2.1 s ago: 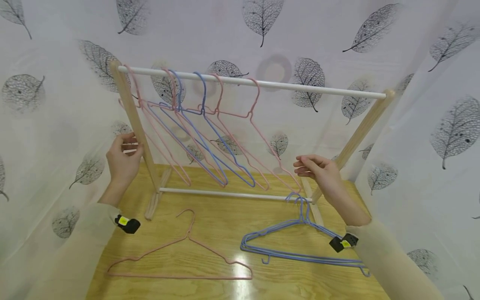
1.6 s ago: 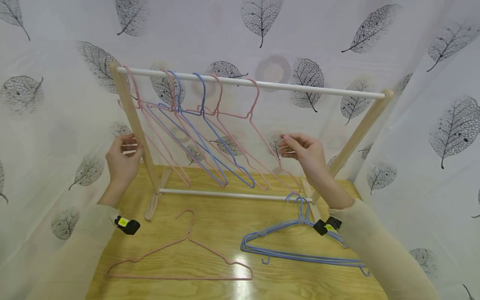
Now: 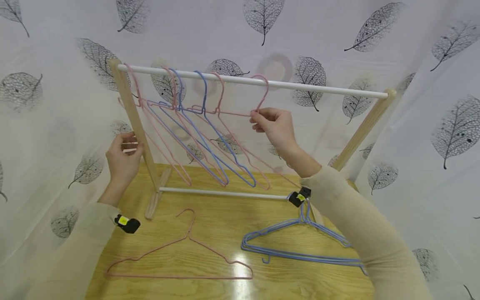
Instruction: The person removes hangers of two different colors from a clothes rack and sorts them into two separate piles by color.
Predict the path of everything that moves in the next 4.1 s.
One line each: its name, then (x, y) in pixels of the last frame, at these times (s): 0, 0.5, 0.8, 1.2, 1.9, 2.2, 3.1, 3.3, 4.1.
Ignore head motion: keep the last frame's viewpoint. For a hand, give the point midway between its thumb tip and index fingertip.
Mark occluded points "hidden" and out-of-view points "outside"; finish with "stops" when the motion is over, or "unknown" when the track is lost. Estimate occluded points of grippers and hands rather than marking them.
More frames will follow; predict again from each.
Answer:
pink wire hanger: (256, 133) (266, 135) (273, 137) (281, 144) (288, 175) (286, 188) (266, 217) (258, 224) (219, 242)
right hand: (251, 113) (266, 112) (276, 113) (287, 121) (292, 157) (288, 169) (266, 200) (257, 206) (220, 223)

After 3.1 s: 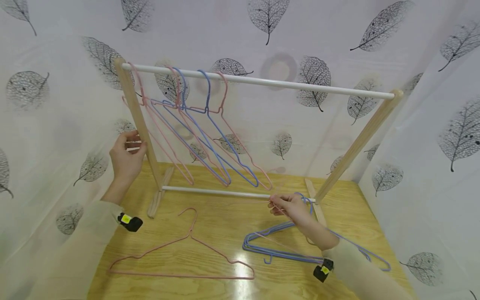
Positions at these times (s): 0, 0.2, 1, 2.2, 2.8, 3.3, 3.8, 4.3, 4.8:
pink wire hanger: (269, 217) (260, 225) (221, 242) (192, 249) stops
right hand: (269, 201) (259, 207) (222, 223) (194, 232) (202, 224) (226, 213) (258, 186) (271, 152) (253, 127)

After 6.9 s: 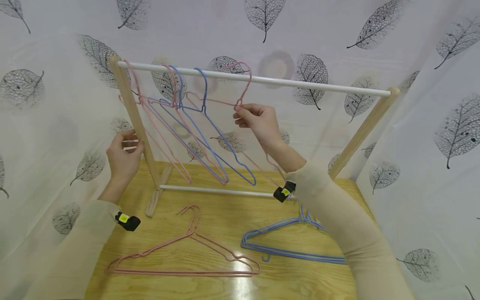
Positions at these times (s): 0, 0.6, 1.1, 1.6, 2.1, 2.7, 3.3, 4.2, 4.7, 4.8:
pink wire hanger: (239, 124) (255, 131) (267, 137) (277, 135) (283, 157) (279, 185) (260, 213) (206, 245) (191, 249) (190, 249)
right hand: (235, 108) (255, 112) (270, 119) (282, 118) (287, 142) (282, 171) (261, 197) (210, 230) (196, 235) (195, 235)

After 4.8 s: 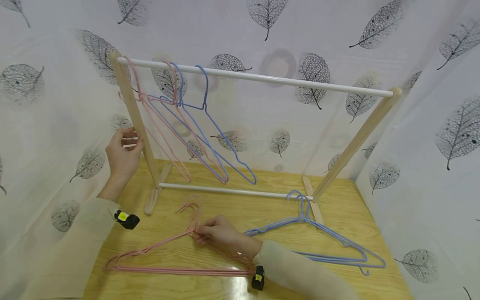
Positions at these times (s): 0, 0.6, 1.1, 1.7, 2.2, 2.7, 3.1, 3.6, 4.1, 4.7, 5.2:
blue wire hanger: (209, 127) (209, 127) (209, 127) (209, 127) (209, 127) (209, 127) (209, 127) (209, 127) (207, 126) (214, 125) (228, 127)
right hand: (194, 234) (195, 231) (204, 220) (234, 189) (249, 156) (236, 126) (220, 116) (208, 109) (200, 109) (213, 105) (230, 105)

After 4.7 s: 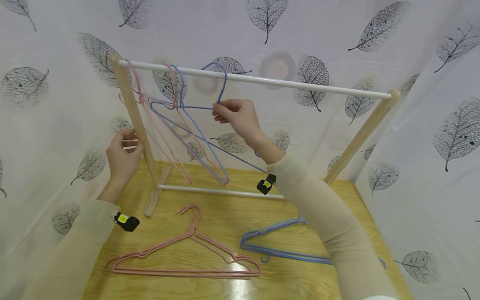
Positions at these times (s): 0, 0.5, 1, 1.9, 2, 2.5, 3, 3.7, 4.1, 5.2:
blue wire hanger: (215, 127) (228, 129) (246, 136) (274, 168) (279, 174) (290, 197) (300, 224) (299, 232) (289, 234) (289, 234)
right hand: (213, 107) (231, 107) (250, 113) (281, 151) (285, 157) (295, 184) (303, 209) (303, 211) (303, 197) (253, 157)

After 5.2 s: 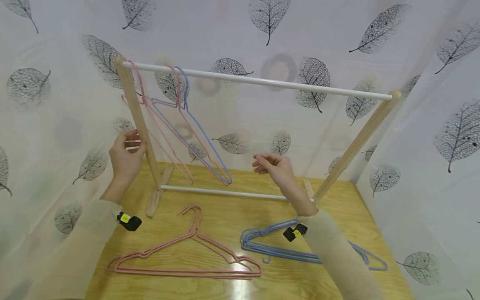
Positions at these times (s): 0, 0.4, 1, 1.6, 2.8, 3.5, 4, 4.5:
blue wire hanger: (189, 127) (189, 127) (189, 127) (190, 125) (208, 124) (232, 126) (250, 139) (268, 161)
right hand: (255, 158) (237, 146) (208, 126) (190, 115) (204, 108) (235, 109) (256, 121) (274, 146)

